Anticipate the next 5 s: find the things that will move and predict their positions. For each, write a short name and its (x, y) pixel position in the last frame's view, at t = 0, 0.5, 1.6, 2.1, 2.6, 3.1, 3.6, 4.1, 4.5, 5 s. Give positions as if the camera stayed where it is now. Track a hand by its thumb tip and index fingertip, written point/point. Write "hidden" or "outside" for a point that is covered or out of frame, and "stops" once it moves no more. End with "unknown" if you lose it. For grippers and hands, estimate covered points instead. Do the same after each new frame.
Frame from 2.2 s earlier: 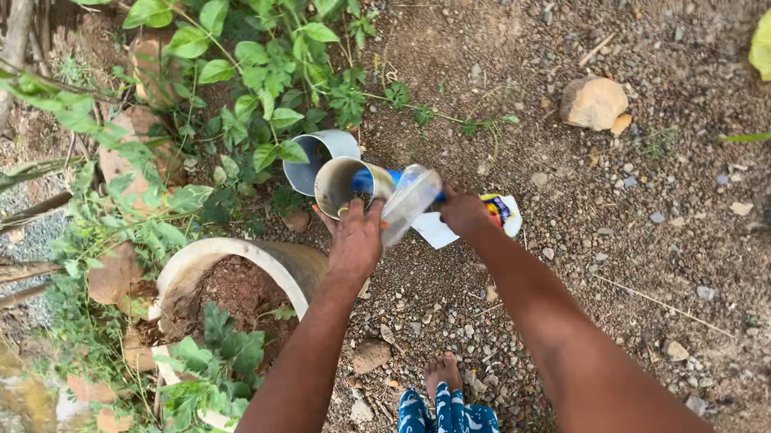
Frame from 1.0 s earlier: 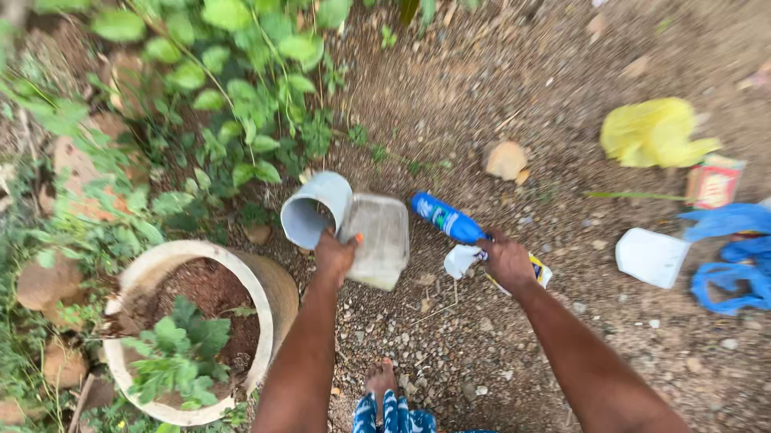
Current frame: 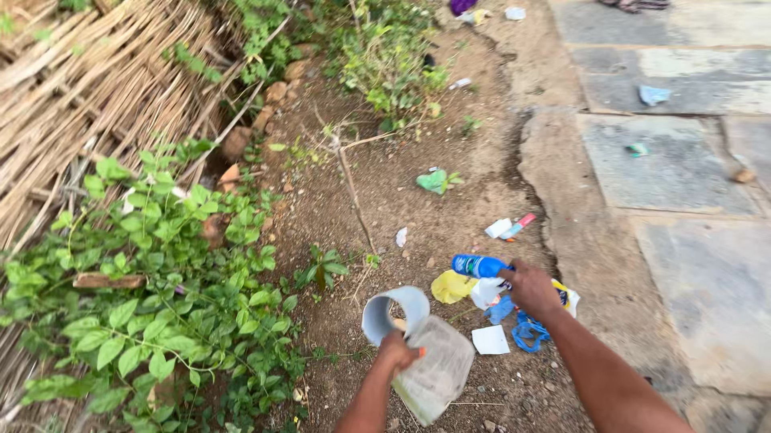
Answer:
grey plastic pipe piece: (395, 315) (427, 229) (485, 74) (497, 9) outside outside outside outside outside outside
clear plastic container: (432, 368) (462, 289) (508, 125) (515, 58) (547, 22) outside outside outside outside outside
blue plastic bottle: (481, 266) (591, 247) (633, 90) (638, 29) outside outside outside outside outside outside
white, purple and yellow tea packet: (520, 293) (629, 280) (668, 111) (666, 49) (676, 4) outside outside outside outside outside
left hand: (426, 353)/(407, 340) (454, 278)/(433, 260) (505, 116)/(487, 102) (514, 43)/(496, 36) (546, 9)/(531, 3) outside outside outside outside outside
right hand: (514, 288)/(500, 275) (630, 274)/(617, 262) (667, 106)/(658, 97) (665, 44)/(659, 34) outside outside outside outside outside outside

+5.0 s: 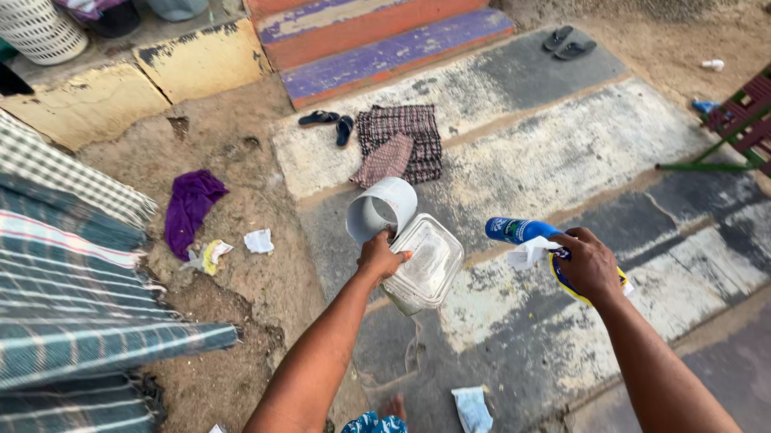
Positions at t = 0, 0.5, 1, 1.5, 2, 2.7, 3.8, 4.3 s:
grey plastic pipe piece: (381, 209) (314, 91) (261, 41) (199, 20) (96, 9) outside outside outside
clear plastic container: (422, 263) (364, 143) (318, 83) (261, 57) (164, 36) outside outside outside
blue plastic bottle: (522, 231) (463, 102) (400, 24) outside outside outside outside outside
white, purple and yellow tea packet: (558, 262) (491, 102) (426, 14) outside outside outside outside outside
left hand: (412, 256)/(392, 232) (349, 124)/(329, 111) (301, 59)/(278, 53) (246, 40)/(218, 38) (146, 20)/(126, 23) outside outside outside
right hand: (558, 254)/(552, 237) (492, 96)/(483, 84) (429, 8)/outside outside outside outside outside outside

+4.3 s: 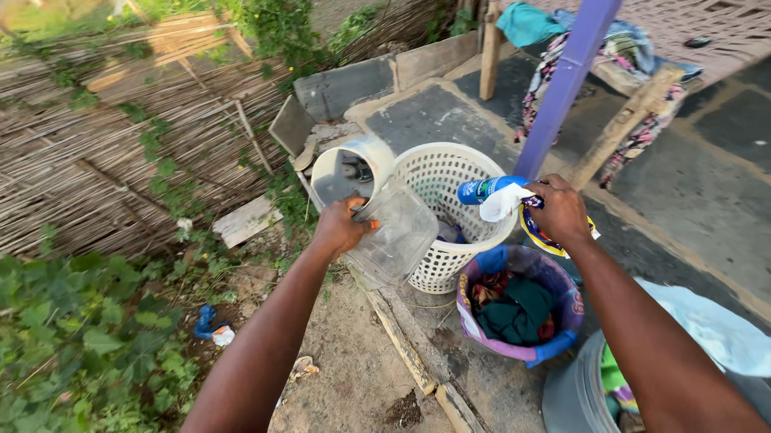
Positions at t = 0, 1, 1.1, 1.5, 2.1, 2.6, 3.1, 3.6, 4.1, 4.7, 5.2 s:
grey plastic pipe piece: (352, 172) (418, 159) (425, 160) (426, 176) (427, 199) (428, 216) stops
clear plastic container: (394, 232) (437, 204) (441, 204) (453, 194) (445, 195) (457, 231) stops
blue plastic bottle: (492, 190) (463, 230) (463, 230) (463, 230) (463, 230) (463, 230) (463, 230) (463, 230) (463, 230) hidden hidden
white, purple and yellow tea packet: (530, 215) (530, 191) (530, 192) (536, 195) (539, 201) (542, 210) (538, 200) (553, 233) (624, 285) (729, 360) (759, 398)
left hand: (377, 227)/(366, 204) (435, 183)/(427, 162) (439, 181)/(430, 156) (445, 171)/(442, 157) (441, 173)/(433, 163) (420, 181)/(429, 170) (470, 178)/(477, 170) (547, 203)/(554, 197) (628, 225)/(632, 249) (661, 312)/(641, 290) (615, 368)/(630, 326)
right hand: (533, 206)/(525, 187) (528, 183)/(531, 167) (529, 183)/(533, 167) (538, 187)/(541, 170) (538, 193)/(543, 178) (542, 202)/(548, 188) (539, 189)/(549, 184) (554, 208)/(571, 209) (627, 261)/(644, 263) (755, 352)/outside outside

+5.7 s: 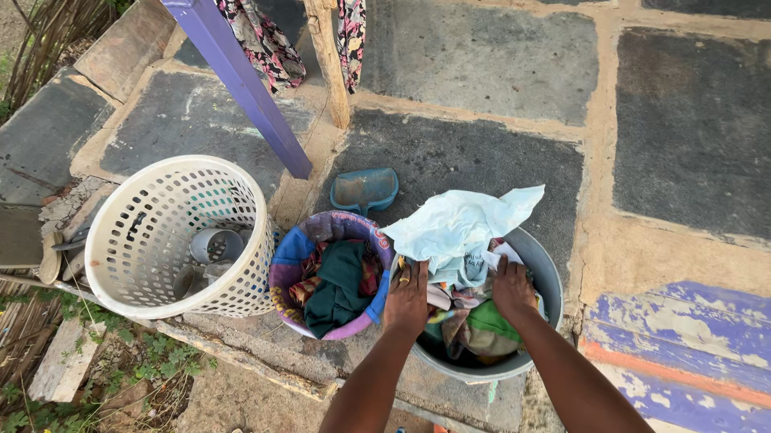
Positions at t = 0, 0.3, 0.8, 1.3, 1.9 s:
right hand: (499, 278)/(506, 255) (496, 283)/(505, 261) (500, 275)/(502, 267) (504, 289)/(505, 285) (493, 274)/(496, 264)

